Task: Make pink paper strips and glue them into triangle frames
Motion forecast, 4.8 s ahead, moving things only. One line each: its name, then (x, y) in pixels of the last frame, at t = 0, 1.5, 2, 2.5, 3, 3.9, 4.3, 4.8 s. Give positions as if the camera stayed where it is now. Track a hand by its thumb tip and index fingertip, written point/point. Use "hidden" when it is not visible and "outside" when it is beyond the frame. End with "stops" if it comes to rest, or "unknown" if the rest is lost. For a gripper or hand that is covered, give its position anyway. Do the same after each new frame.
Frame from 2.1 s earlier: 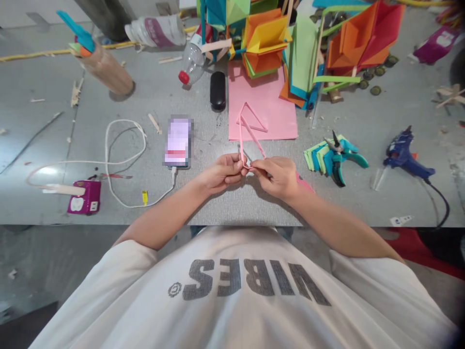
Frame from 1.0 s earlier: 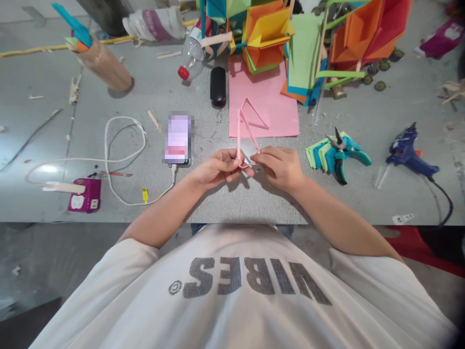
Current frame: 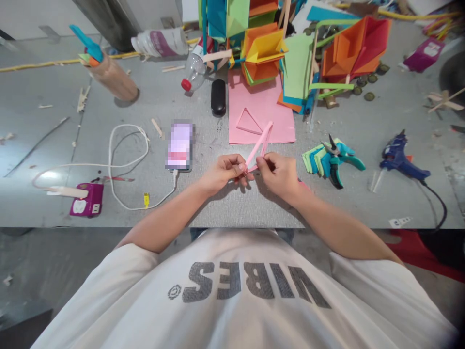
pink paper triangle frame: (259, 151) (246, 180) (247, 183) (248, 180) (247, 181) (248, 180) (248, 174) (249, 176)
left hand: (251, 165)/(242, 173) (245, 157)/(240, 158) (246, 162)/(240, 166) (244, 157)/(243, 157) (246, 156)/(241, 162) (246, 161)/(245, 163) (248, 163)/(246, 162) (254, 179)/(259, 170)
right hand: (256, 157)/(263, 170) (250, 172)/(248, 173) (250, 176)/(245, 172) (253, 171)/(251, 177) (250, 171)/(250, 177) (252, 172)/(252, 182) (253, 170)/(248, 165) (253, 175)/(249, 173)

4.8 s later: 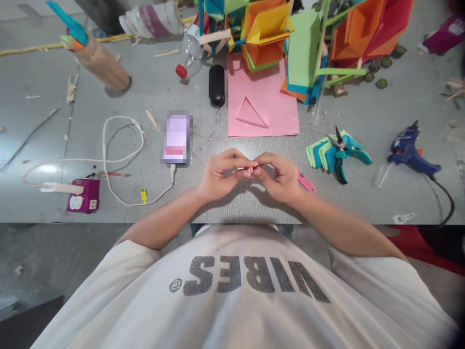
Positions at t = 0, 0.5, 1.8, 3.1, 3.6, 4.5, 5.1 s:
pink paper triangle frame: (248, 172) (246, 179) (215, 145) (227, 156) (226, 157) (224, 159) (222, 161)
pink paper triangle frame: (251, 114) (251, 114) (229, 144) (227, 154) (225, 151) (223, 156) (222, 158)
left hand: (254, 175)/(259, 166) (256, 178)/(254, 175) (216, 155)/(213, 147) (219, 164)/(220, 157) (219, 164)/(220, 149) (213, 152)/(211, 142) (205, 151)/(208, 150)
right hand: (253, 171)/(249, 168) (246, 176)/(252, 175) (242, 157)/(242, 158) (239, 167)/(236, 163) (241, 166)/(241, 168) (241, 170)/(239, 173) (237, 169)/(234, 162)

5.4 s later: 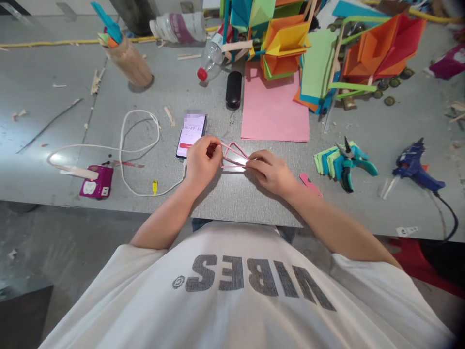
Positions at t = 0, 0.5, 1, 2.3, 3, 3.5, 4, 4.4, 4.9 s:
pink paper triangle frame: (235, 156) (245, 149) (244, 155) (239, 154) (242, 149) (236, 155) (239, 155) (239, 156) (237, 159)
left hand: (218, 148)/(221, 148) (230, 160)/(236, 159) (234, 169)/(234, 170) (226, 162)/(229, 153) (226, 157)/(226, 143) (221, 159)/(226, 158) (226, 159)/(230, 160) (225, 159)/(228, 161) (230, 165)/(231, 158)
right hand: (252, 167)/(244, 168) (269, 152)/(264, 156) (264, 153)/(262, 157) (265, 161)/(258, 165) (262, 161)/(257, 163) (250, 167)/(250, 169) (252, 168)/(251, 167) (252, 169)/(253, 170) (251, 171)/(251, 173)

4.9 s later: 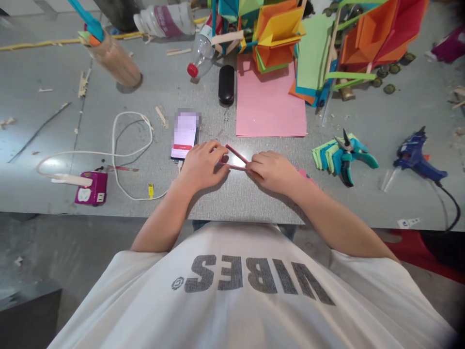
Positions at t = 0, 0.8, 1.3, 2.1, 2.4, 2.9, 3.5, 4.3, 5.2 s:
pink paper triangle frame: (232, 160) (231, 163) (230, 162) (227, 146) (227, 147) (224, 133) (229, 124) (215, 123) (215, 123)
pink paper triangle frame: (233, 158) (232, 161) (231, 160) (228, 144) (227, 144) (225, 131) (230, 121) (215, 120) (215, 120)
left hand: (226, 164)/(227, 157) (225, 150)/(222, 156) (221, 154)/(223, 157) (218, 155)/(222, 127) (221, 160)/(230, 143) (225, 151)/(220, 144) (221, 139)/(219, 137) (242, 145)/(242, 129) (250, 142)/(252, 136)
right hand: (248, 169)/(249, 172) (247, 172)/(245, 175) (245, 172)/(243, 175) (233, 167)/(235, 160) (238, 166)/(236, 160) (244, 164)/(239, 160) (260, 149)/(259, 145) (257, 150)/(259, 129) (261, 144)/(259, 136)

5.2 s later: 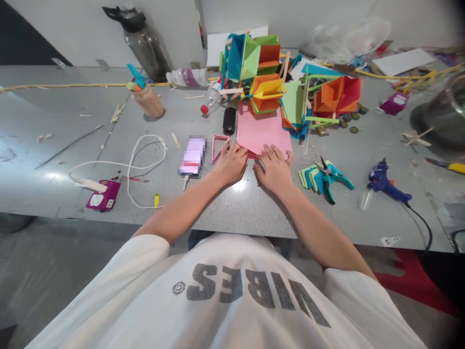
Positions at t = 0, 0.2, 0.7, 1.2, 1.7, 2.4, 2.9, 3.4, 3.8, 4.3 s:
pink paper sheet: hidden hidden (262, 158) (267, 161) (268, 178) (291, 230) (259, 226) (251, 214) (252, 212) (258, 209)
left hand: (246, 163)/(248, 159) (241, 158)/(248, 158) (247, 158)/(253, 158) (241, 157)/(246, 161) (243, 157)/(244, 162) (244, 155)/(246, 158) (204, 232)/(226, 220) (203, 216)/(204, 218) (207, 202)/(206, 190) (247, 211)/(258, 208)
right hand: (255, 165)/(254, 159) (254, 162)/(253, 158) (256, 158)/(251, 160) (258, 173)/(257, 168) (261, 193)/(260, 193) (324, 282)/(329, 289) (296, 254)/(300, 255) (291, 240)/(285, 231) (291, 226)/(308, 212) (302, 216)/(307, 207)

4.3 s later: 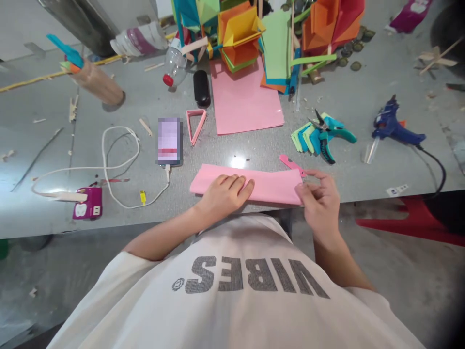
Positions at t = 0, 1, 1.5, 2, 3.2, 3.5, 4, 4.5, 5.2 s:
pink paper sheet: (251, 185) (226, 155) (228, 155) (221, 172) (204, 189) (206, 185) (201, 144) (214, 89) (218, 130)
left hand: (240, 190)/(252, 184) (230, 146)/(226, 131) (228, 150)/(230, 128) (223, 141)/(214, 112) (219, 145)/(217, 130) (218, 140)/(215, 125) (193, 147)/(107, 74) (183, 106)/(133, 55) (194, 84)/(178, 53)
right hand: (299, 184)/(304, 173) (238, 118)/(242, 131) (246, 112)/(251, 129) (230, 133)/(242, 145) (222, 141)/(234, 150) (225, 137)/(239, 152) (233, 128)/(236, 130) (219, 15)/(243, 65) (221, 39)/(246, 88)

